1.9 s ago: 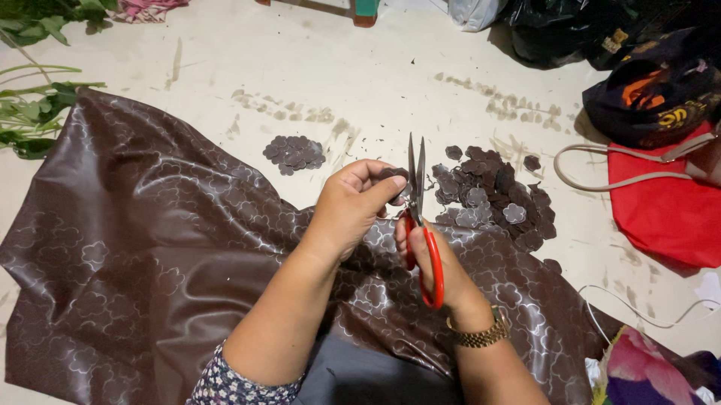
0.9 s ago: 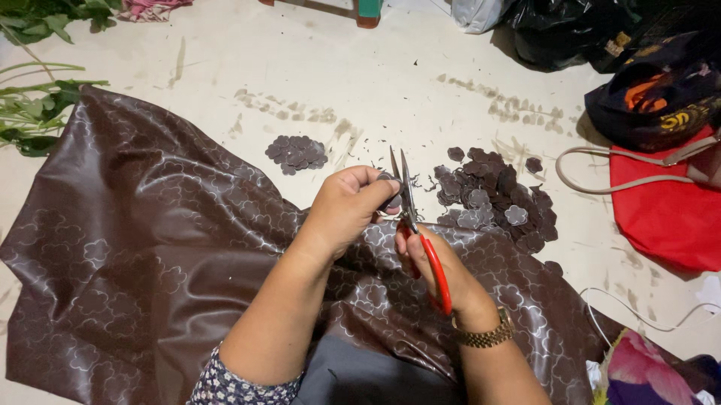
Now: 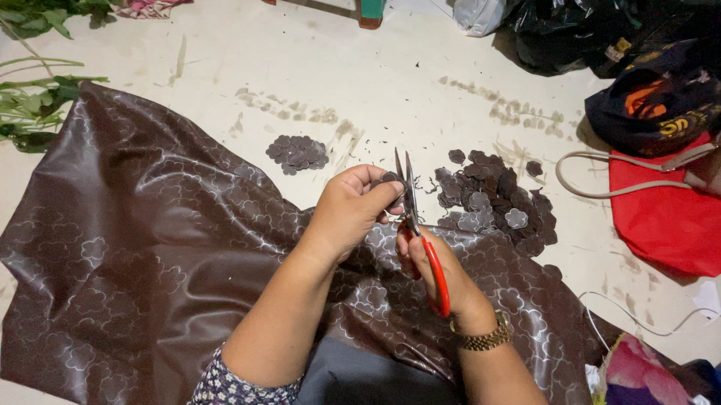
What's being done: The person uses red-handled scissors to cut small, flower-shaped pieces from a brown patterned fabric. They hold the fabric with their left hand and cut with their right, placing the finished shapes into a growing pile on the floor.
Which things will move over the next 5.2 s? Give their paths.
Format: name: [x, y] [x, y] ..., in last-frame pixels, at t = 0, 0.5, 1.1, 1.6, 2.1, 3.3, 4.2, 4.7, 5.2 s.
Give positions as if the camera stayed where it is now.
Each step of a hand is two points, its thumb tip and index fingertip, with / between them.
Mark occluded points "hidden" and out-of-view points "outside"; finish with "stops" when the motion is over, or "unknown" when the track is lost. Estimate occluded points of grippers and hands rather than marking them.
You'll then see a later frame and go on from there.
small brown flower-shaped cutout: [392, 188] [389, 190] [385, 185] [385, 187] [383, 184] [401, 173] [394, 178] stops

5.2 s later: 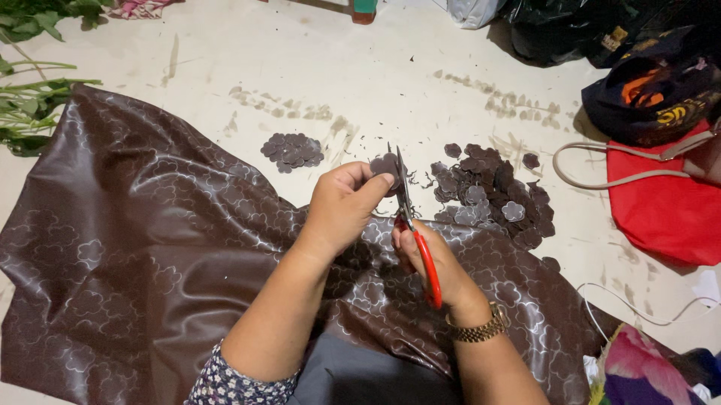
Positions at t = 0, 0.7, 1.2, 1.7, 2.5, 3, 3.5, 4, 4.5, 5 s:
small brown flower-shaped cutout: [385, 172] [388, 174] [395, 178] [396, 178] [398, 180] [395, 186] stops
left hand: [389, 177]/[389, 188] [390, 180]/[388, 188] [396, 186]/[399, 185] [397, 185]/[398, 184] [401, 188]/[401, 192] [396, 189]/[398, 189] [398, 185]/[400, 183] [401, 191]/[399, 194] [396, 187]/[397, 190] [395, 186]/[396, 194]
right hand: [405, 230]/[399, 248] [406, 234]/[398, 250] [406, 241]/[388, 243] [407, 239]/[389, 242] [409, 241]/[386, 230] [411, 248]/[389, 244] [414, 241]/[393, 244] [413, 236]/[389, 229] [408, 232]/[393, 243] [411, 237]/[391, 247]

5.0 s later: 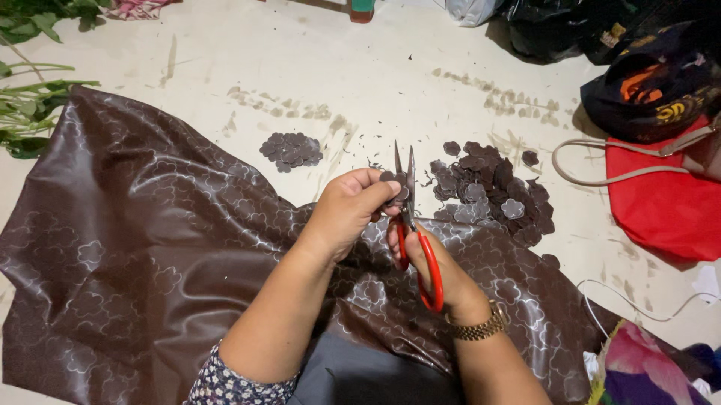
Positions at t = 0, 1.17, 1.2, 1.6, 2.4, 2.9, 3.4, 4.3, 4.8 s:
red-handled scissors: [409, 222] [409, 216] [408, 217] [408, 216] [403, 220] [398, 221] stops
small brown flower-shaped cutout: [393, 188] [396, 181] [396, 181] [396, 180] [386, 180] [377, 179] [372, 178] stops
left hand: [394, 185]/[395, 192] [398, 177]/[399, 182] [398, 176]/[399, 181] [395, 175]/[398, 180] [384, 176]/[384, 182] [378, 173]/[377, 181] [372, 172]/[373, 180] [379, 174]/[384, 180] [378, 180]/[383, 181]
right hand: [410, 235]/[391, 246] [408, 226]/[391, 241] [407, 225]/[391, 242] [407, 223]/[391, 242] [401, 225]/[391, 248] [396, 227]/[388, 250] stops

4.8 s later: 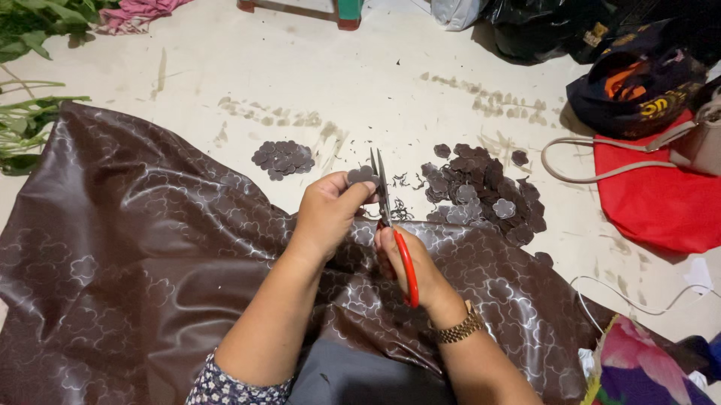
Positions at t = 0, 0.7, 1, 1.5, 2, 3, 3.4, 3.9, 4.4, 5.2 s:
red-handled scissors: [389, 224] [387, 224] [387, 224] [401, 218] [433, 210] [499, 232] [519, 241] [504, 239] [501, 237] [485, 212]
left hand: [369, 185]/[375, 186] [361, 180]/[362, 185] [359, 176]/[362, 183] [355, 172]/[360, 175] [357, 194]/[361, 200] [344, 203]/[336, 192] [434, 194]/[439, 186] [451, 234]/[463, 226] [436, 204]/[438, 191] [390, 180]/[390, 161]
right hand: [386, 229]/[380, 253] [385, 231]/[376, 252] [385, 229]/[377, 253] [398, 223]/[385, 243] [438, 201]/[421, 227] [525, 214]/[487, 227] [545, 228]/[509, 234] [524, 222]/[490, 232] [517, 218]/[487, 229] [463, 207]/[459, 214]

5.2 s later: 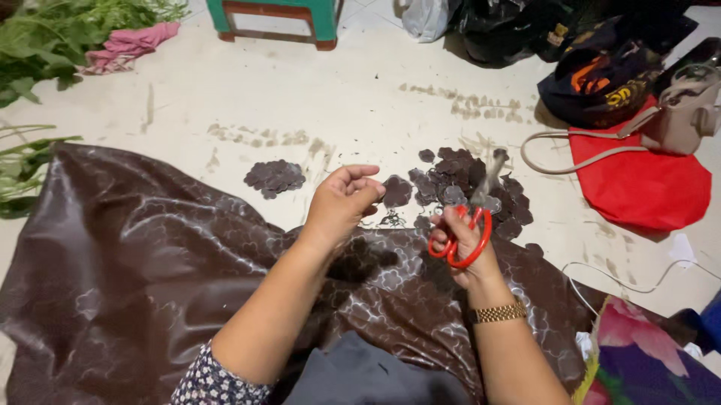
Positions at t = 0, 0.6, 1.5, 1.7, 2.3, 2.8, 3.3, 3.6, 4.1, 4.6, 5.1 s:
red-handled scissors: [473, 210] [409, 172] [444, 181] [423, 201] [390, 225] stops
small brown rough-cut fabric piece: [395, 191] [379, 173] [388, 194] [372, 183] [364, 181] [368, 183] [371, 185] [369, 185] stops
left hand: [379, 189]/[377, 171] [382, 179]/[380, 157] [384, 197]/[389, 192] [370, 189]/[370, 185] [367, 189]/[363, 189] [372, 188]/[368, 197] [377, 189]/[373, 200] [375, 190]/[372, 199] [368, 188]/[363, 197] [372, 188]/[367, 198] [367, 185]/[364, 188]
right hand: [452, 208]/[448, 215] [384, 190]/[394, 182] [405, 201]/[422, 201] [393, 219]/[402, 218] [374, 238]/[375, 246] [386, 235]/[376, 247] stops

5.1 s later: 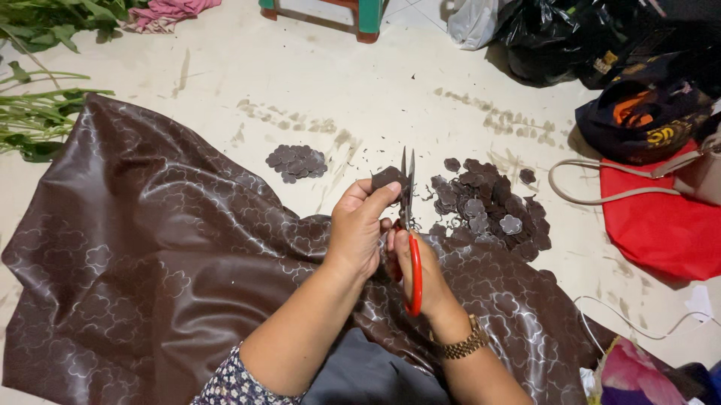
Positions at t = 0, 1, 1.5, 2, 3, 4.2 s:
right hand: [402, 233]/[389, 252] [405, 234]/[390, 255] [405, 235]/[395, 259] [408, 242]/[402, 261] [408, 243]/[399, 263] [406, 249]/[393, 260]

